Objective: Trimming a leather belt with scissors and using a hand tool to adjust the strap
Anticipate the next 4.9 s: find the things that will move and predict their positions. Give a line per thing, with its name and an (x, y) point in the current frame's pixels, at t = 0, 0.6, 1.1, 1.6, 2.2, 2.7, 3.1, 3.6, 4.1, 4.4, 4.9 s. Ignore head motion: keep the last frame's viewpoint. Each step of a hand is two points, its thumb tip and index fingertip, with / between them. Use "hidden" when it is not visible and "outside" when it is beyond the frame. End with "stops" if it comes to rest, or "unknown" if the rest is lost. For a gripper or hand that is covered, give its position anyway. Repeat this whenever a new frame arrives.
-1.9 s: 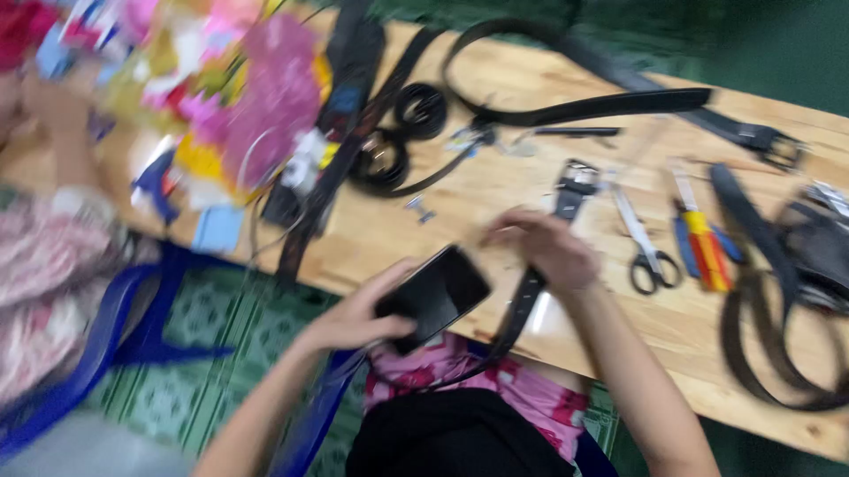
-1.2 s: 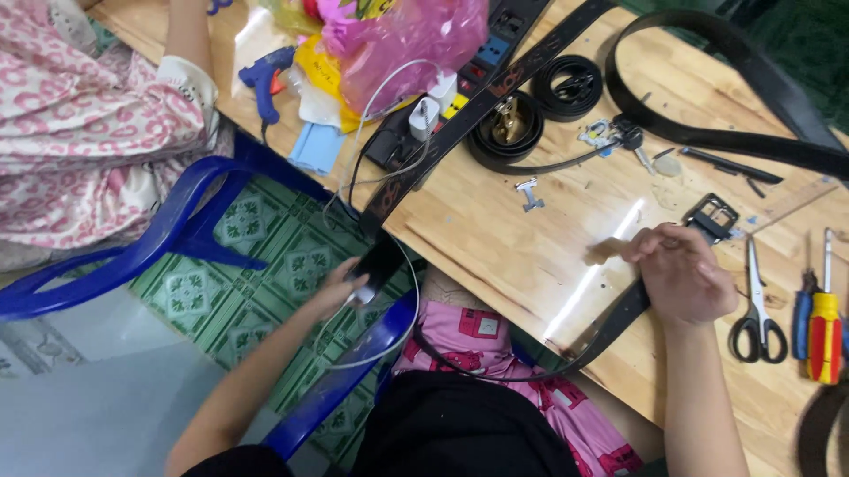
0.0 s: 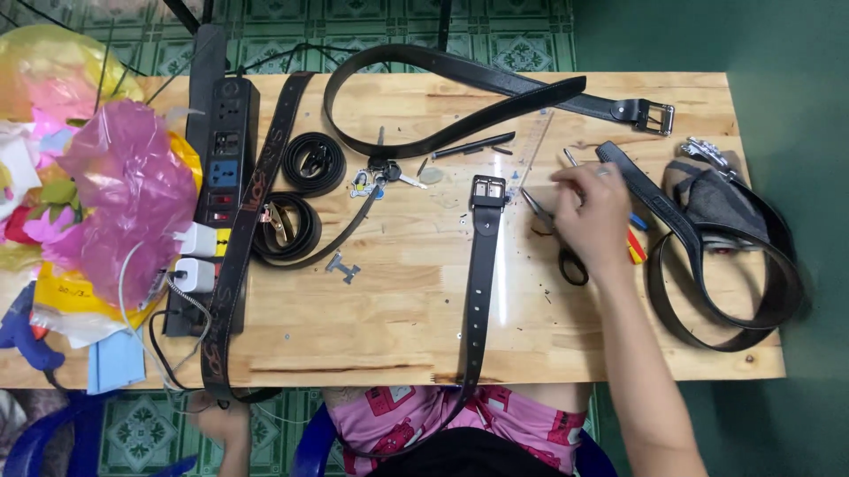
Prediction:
black leather belt with punched holes and silver buckle: (479, 302) (479, 302) (473, 298) (472, 294) (488, 297) (500, 295) (490, 296) stops
black-handled scissors: (550, 225) (550, 225) (550, 225) (550, 225) (550, 225) (550, 225) (550, 225) (550, 225) (550, 225) (578, 242) (651, 234)
left hand: (214, 389)/(214, 384) (429, 338)/(410, 348) (516, 223)/(497, 175) (521, 218)/(506, 176) (456, 188)/(473, 183) (484, 233)/(483, 227) (497, 220)/(496, 221) (497, 233)/(497, 222) (490, 237)/(487, 230) (482, 236)/(482, 234) (485, 243)/(485, 240)
right hand: (570, 186)/(554, 179) (514, 222)/(512, 202) (535, 209)/(535, 197) (534, 213)/(553, 158) (548, 207)/(562, 164) (563, 200)/(568, 169) (543, 202)/(541, 189) (555, 197)/(553, 187) (586, 193)/(588, 184) (594, 273)/(609, 263) (659, 254)/(661, 241)

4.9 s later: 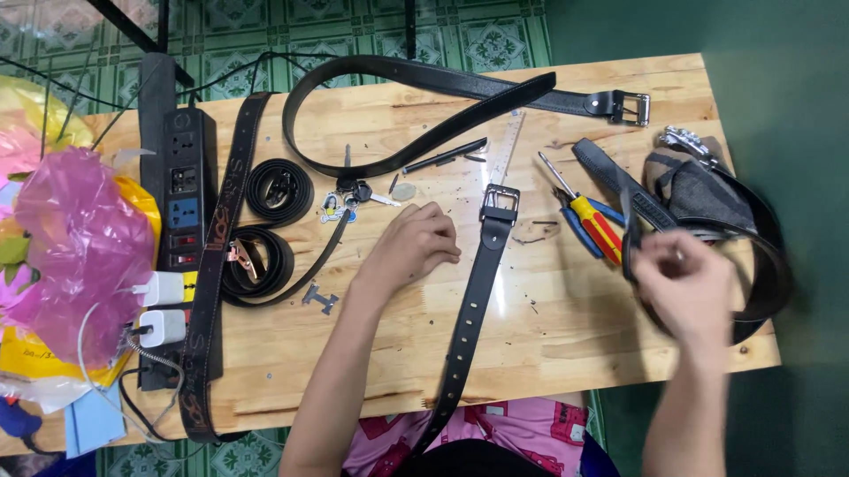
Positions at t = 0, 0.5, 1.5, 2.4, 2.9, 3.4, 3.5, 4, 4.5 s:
black-handled scissors: (630, 236) (485, 210) (473, 260) (488, 247) (476, 268) stops
left hand: (460, 260)/(460, 257) (437, 199)/(444, 191) (416, 202)/(413, 184) (422, 201)/(419, 184) (421, 208)/(418, 182) (443, 225)/(439, 189) (444, 226)/(440, 189) (449, 232)/(445, 188) (450, 241)/(452, 185)
right hand: (639, 259)/(640, 247) (483, 238)/(484, 229) (468, 295)/(474, 300) (486, 285)/(472, 266) (478, 305)/(471, 288) stops

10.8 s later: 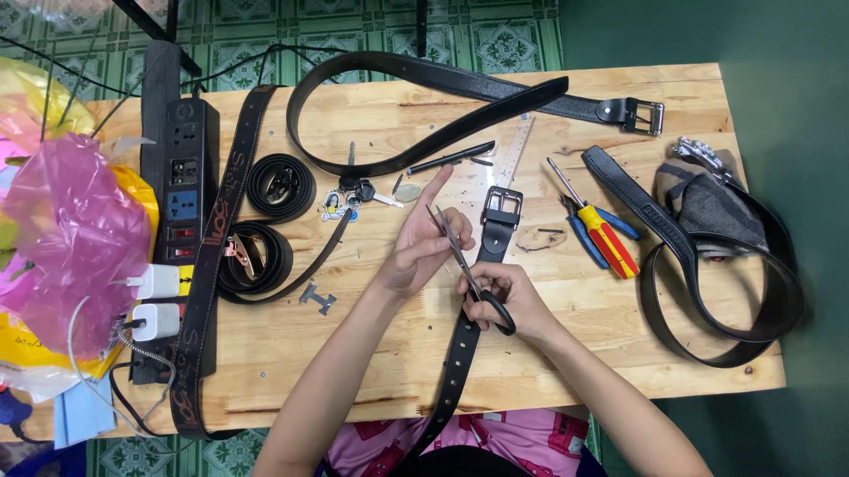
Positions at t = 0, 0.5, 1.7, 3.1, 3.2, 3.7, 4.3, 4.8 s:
black-handled scissors: (468, 272) (467, 271) (469, 268) (470, 268) (471, 267) (470, 270) (505, 274) (546, 226)
left hand: (451, 245)/(449, 168) (451, 246)/(445, 167) (452, 243)/(445, 169) (453, 242)/(444, 169) (452, 241)/(443, 168) (450, 237)/(438, 171) (398, 202)/(398, 183) (428, 226)/(424, 203)
right hand: (463, 317)/(460, 293) (463, 315)/(460, 294) (465, 312)/(464, 289) (463, 306)/(465, 288) (464, 307)/(464, 289) (465, 301)/(459, 289) (494, 298)/(484, 278) (516, 238)/(535, 213)

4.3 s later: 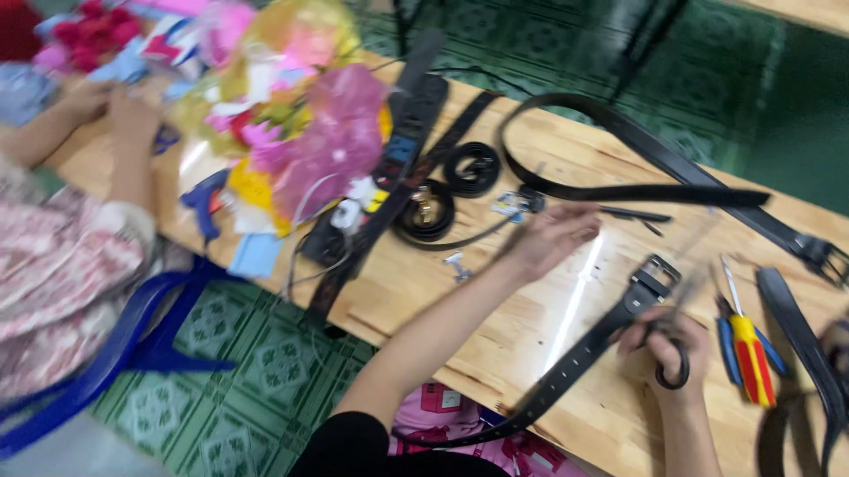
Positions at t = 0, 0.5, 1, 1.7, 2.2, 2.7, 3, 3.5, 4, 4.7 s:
black-handled scissors: (670, 322) (723, 303) (684, 285) (696, 300) (676, 291) (656, 285) (662, 289) (645, 288) stops
left hand: (587, 222)/(595, 207) (606, 252)/(610, 233) (610, 251)/(614, 233) (614, 250)/(618, 246) (632, 252)/(634, 239) (630, 252)/(632, 244) (632, 262)/(637, 252) (631, 265)/(636, 250) (634, 267)/(636, 255) (620, 266)/(629, 227)
right hand: (653, 336)/(640, 318) (683, 301)/(716, 289) (655, 296)/(683, 287) (684, 310)/(706, 304) (653, 304)/(694, 291) (641, 308)/(670, 296) (634, 305)/(667, 287) (621, 314)/(650, 292) (621, 314)/(647, 290) (619, 321)/(648, 290)

